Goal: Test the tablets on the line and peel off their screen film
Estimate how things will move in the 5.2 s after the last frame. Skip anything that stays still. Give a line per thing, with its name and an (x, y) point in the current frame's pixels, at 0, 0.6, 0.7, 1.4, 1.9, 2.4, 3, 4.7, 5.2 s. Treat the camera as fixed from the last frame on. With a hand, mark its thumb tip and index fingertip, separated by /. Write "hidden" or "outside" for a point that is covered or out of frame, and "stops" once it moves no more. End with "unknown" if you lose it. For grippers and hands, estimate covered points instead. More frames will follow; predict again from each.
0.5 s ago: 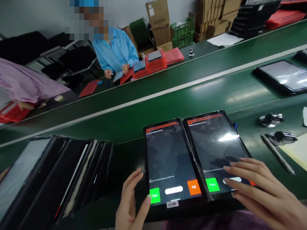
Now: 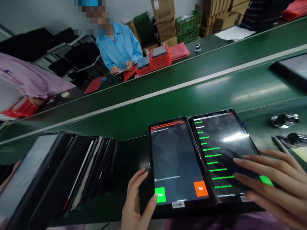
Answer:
black tablet: (226, 153) (226, 153) (226, 153) (226, 153) (226, 153) (226, 153) (226, 153) (239, 160) (265, 131)
left hand: (150, 194)/(144, 176) (149, 144)/(156, 138) (148, 143)/(155, 136) (154, 136)/(158, 133) (142, 143)/(142, 134) (173, 137)/(174, 129) (177, 143)/(180, 135) unknown
right hand: (251, 189)/(237, 182) (208, 135)/(203, 132) (211, 130)/(204, 128) (205, 125)/(200, 126) (242, 112)/(235, 102) (235, 115)/(222, 109) (232, 120)/(223, 107) (274, 163)/(248, 144) unknown

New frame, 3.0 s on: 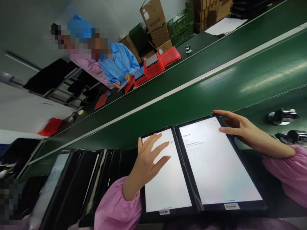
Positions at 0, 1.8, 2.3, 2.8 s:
black tablet: (167, 171) hidden hidden (153, 109)
black tablet: (218, 163) (219, 168) (247, 135) (274, 104)
right hand: (216, 126)/(209, 111) (245, 173)/(233, 149) unknown

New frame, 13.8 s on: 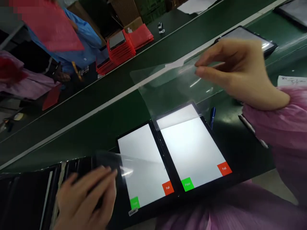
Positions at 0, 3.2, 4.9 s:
clear screen film: (170, 93) (191, 142) (191, 142)
clear screen film: (122, 171) (135, 172) (144, 167)
left hand: (120, 181)/(116, 172) (105, 162)/(111, 153) (153, 219)/(129, 196)

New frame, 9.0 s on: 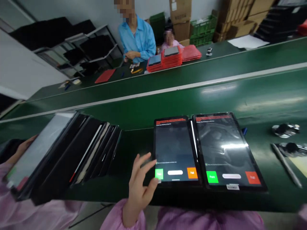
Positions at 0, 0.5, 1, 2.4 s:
left hand: (153, 174)/(155, 161) (150, 189)/(156, 176) (155, 131)/(158, 122) (156, 135)/(158, 126)

